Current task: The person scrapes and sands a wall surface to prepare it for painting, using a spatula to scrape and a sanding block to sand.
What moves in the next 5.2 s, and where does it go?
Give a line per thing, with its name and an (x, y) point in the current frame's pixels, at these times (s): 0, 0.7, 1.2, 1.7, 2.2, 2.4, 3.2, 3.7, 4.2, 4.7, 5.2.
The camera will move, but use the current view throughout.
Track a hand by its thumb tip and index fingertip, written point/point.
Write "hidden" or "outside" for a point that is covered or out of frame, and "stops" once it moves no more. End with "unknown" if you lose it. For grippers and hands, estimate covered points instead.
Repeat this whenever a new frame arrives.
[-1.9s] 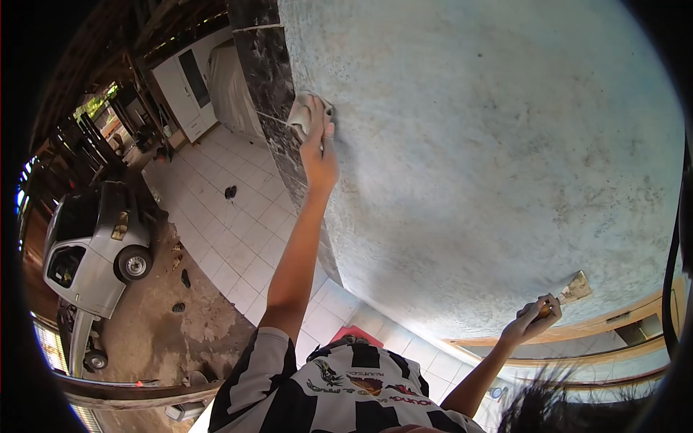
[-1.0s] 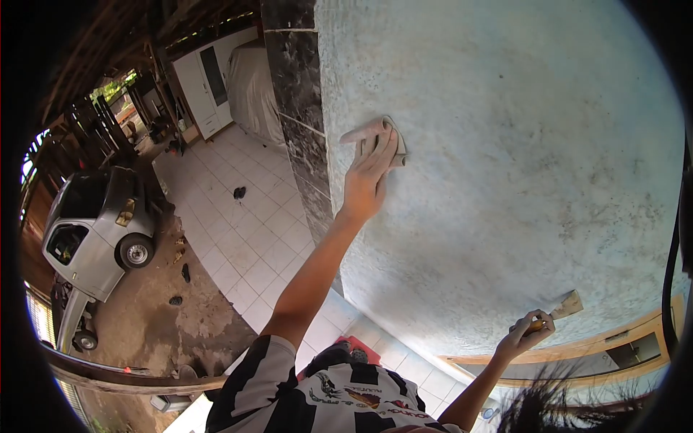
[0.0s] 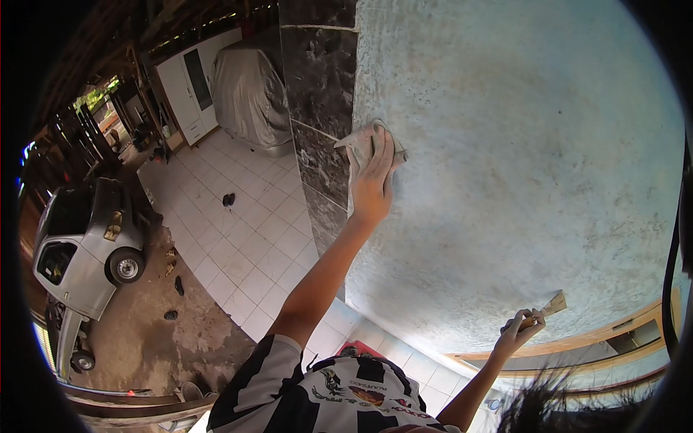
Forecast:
folded reddish-brown sandpaper: (371, 144) (374, 141) (362, 135) (355, 135) (368, 143) (358, 143) (379, 154) (356, 178) (396, 183) (453, 290) (455, 195)
metal putty knife with yellow handle: (545, 311) (540, 315) (536, 311) (533, 312) (530, 310) (526, 310) (517, 307) (498, 311) (478, 310) (499, 312) (553, 295)
left hand: (389, 164)/(389, 135) (390, 157)/(384, 128) (383, 152)/(380, 124) (383, 159)/(387, 128) (384, 166)/(384, 136) (383, 165)/(382, 138) (388, 177)/(408, 159) (385, 204)/(384, 177) (409, 205)/(407, 177) (440, 302)/(453, 299) (448, 215)/(465, 194)
right hand: (521, 312)/(531, 310) (520, 317)/(528, 316) (513, 315)/(524, 314) (511, 314)/(522, 313) (506, 312)/(518, 312) (502, 312)/(514, 312) (492, 311)/(504, 311) (488, 322)/(498, 318) (474, 323)/(475, 317) (456, 318)/(495, 295) (527, 286)/(545, 286)

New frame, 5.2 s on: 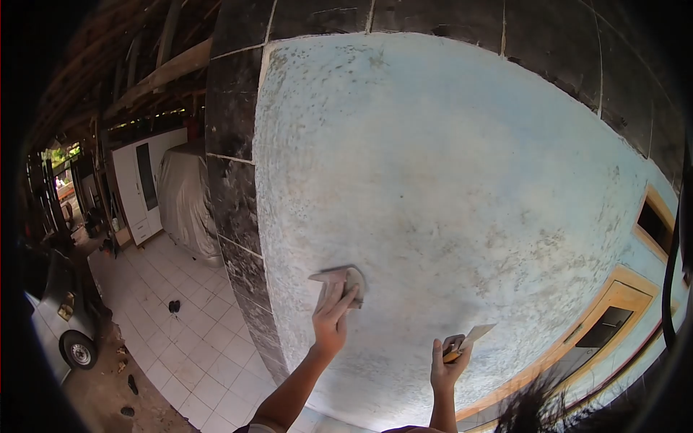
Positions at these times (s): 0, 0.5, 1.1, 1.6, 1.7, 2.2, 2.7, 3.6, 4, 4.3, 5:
folded reddish-brown sandpaper: (341, 285) (398, 279) (457, 183) (418, 198) (418, 200) (416, 201) (385, 142) (324, 91) (337, 90) (297, 86) (255, 102)
metal putty knife with yellow handle: (466, 343) (424, 259) (507, 162) (467, 162) (465, 160) (623, 121) (627, 159) (597, 117) (594, 119) (593, 123) (602, 134)
left hand: (340, 302)/(349, 283) (402, 304)/(413, 291) (362, 323)/(344, 295) (416, 255)/(420, 226) (422, 240)/(426, 213) (418, 225)/(425, 202) (395, 163)/(395, 129) (344, 116)/(347, 83) (349, 125)/(356, 92) (312, 109)/(311, 81) (277, 124)/(274, 99)
right hand: (434, 344)/(455, 338) (426, 281)/(443, 270) (495, 190)/(511, 181) (453, 203)/(473, 188) (450, 202)/(473, 187) (596, 109)/(594, 117) (628, 125)/(608, 114) (609, 133)/(605, 112) (607, 133)/(604, 110) (607, 130)/(602, 104) (612, 127)/(598, 104)

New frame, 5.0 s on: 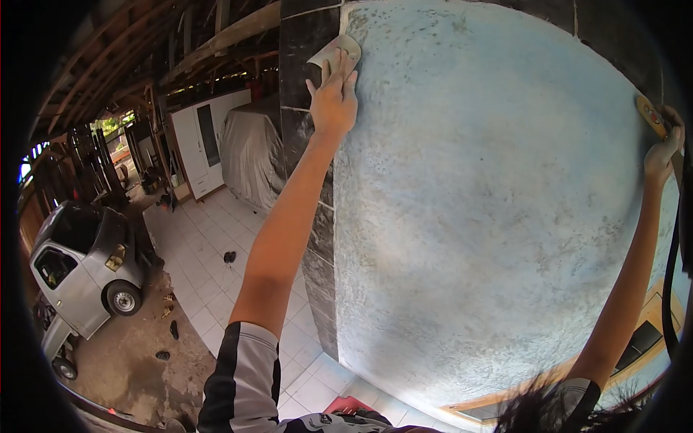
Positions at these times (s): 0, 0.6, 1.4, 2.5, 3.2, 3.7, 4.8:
folded reddish-brown sandpaper: (337, 57) (366, 86) (348, 108) (339, 253) (361, 270) (358, 190) (362, 48)
metal putty knife with yellow handle: (664, 134) (671, 151) (656, 117) hidden hidden (656, 117) (672, 159)
left hand: (359, 79)/(356, 55) (377, 106)/(379, 77) (354, 127)/(344, 107) (360, 260)/(345, 250) (373, 278)/(361, 263) (368, 210)/(352, 185) (406, 80)/(406, 52)

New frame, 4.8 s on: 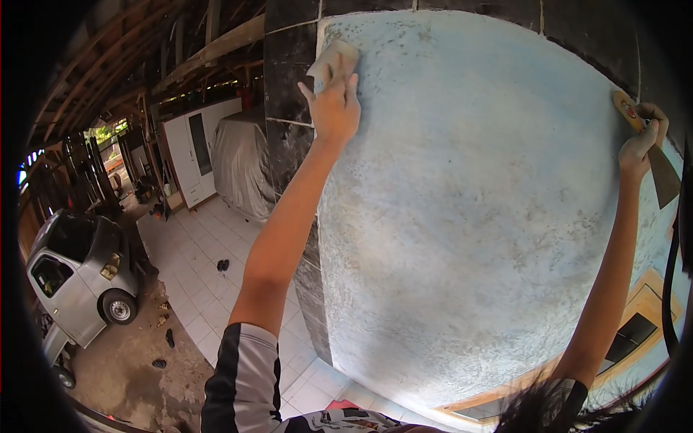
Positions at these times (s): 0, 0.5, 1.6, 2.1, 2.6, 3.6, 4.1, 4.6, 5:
folded reddish-brown sandpaper: (335, 63) (335, 253) (350, 339) (366, 317) (479, 85) (389, 104) (415, 79) (445, 68) (445, 70)
metal putty knife with yellow handle: (651, 147) (431, 276) (344, 355) (326, 328) (314, 171) (328, 165) stops
left hand: (376, 90)/(376, 64) (330, 256)/(339, 255) (339, 345)/(349, 346) (308, 301)/(346, 312) (321, 167)/(292, 143) (321, 160)/(309, 135) stops
right hand: (652, 122)/(640, 100) (421, 285)/(427, 293) (371, 346)/(375, 334) (367, 324)/(369, 310) (503, 120)/(476, 73) (408, 132)/(391, 105) (420, 111)/(407, 80) (455, 106)/(441, 67) (446, 106)/(441, 71)

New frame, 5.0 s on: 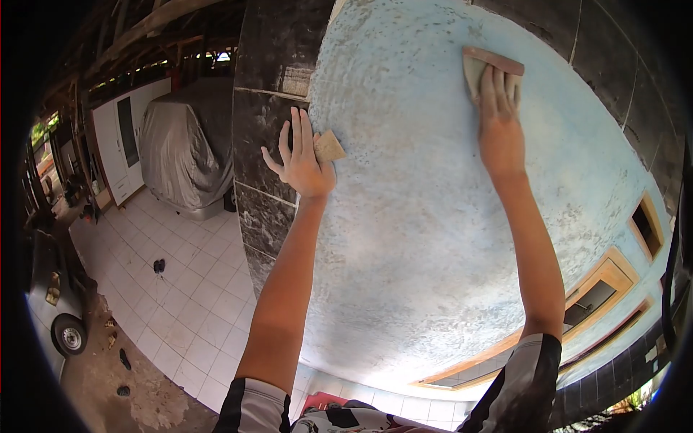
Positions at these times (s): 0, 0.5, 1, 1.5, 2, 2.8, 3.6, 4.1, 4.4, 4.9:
folded reddish-brown sandpaper: (493, 71) (443, 105) (560, 124) (529, 134) (591, 118) (567, 146) (530, 63) (510, 61) (495, 110) (559, 77)
metal putty knife with yellow handle: (325, 149) (323, 149) (321, 147) (359, 63) (390, 12) (393, 15) (398, 19) (391, 16) stops
left hand: (313, 137)/(304, 111) (313, 137)/(304, 111) (313, 137)/(306, 110) (346, 69)/(365, 23) (369, 21)/outside (373, 23)/outside (376, 23)/outside (369, 27)/outside stops
right hand: (483, 104)/(490, 71) (453, 136)/(442, 104) (544, 141)/(560, 121) (531, 163)/(538, 136) (579, 143)/(589, 123) (551, 167)/(568, 148) (534, 107)/(531, 72) (512, 102)/(513, 68) (506, 143)/(507, 114) (536, 110)/(548, 84)

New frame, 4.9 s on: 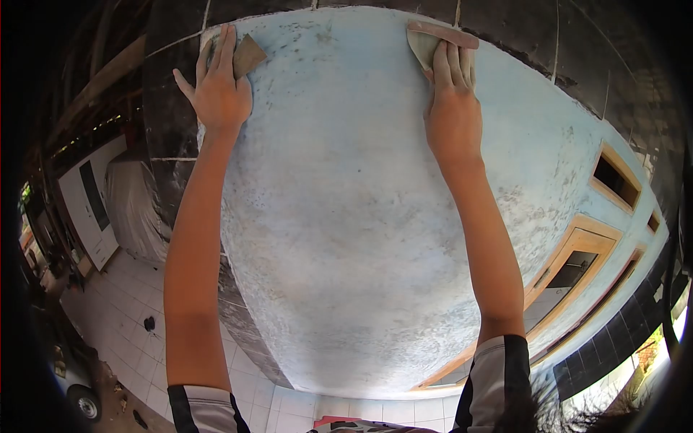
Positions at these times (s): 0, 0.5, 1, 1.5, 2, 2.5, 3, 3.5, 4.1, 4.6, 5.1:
folded reddish-brown sandpaper: (441, 45) (364, 93) (290, 149) (356, 136) (369, 154) (374, 138) (352, 140) (306, 75) (317, 173) (314, 252) (347, 351)
metal putty knife with yellow handle: (245, 56) (245, 58) (246, 58) (247, 58) (246, 58) (245, 59) (244, 58) (243, 60) (239, 63) (214, 59) (346, 376)
right hand: (421, 95)/(429, 59) (378, 128)/(366, 94) (319, 167)/(297, 148) (379, 164)/(362, 136) (390, 181)/(374, 155) (391, 161)/(374, 131) (372, 169)/(361, 141) (313, 103)/(315, 73) (348, 185)/(326, 168) (336, 262)/(322, 249) (356, 356)/(351, 351)

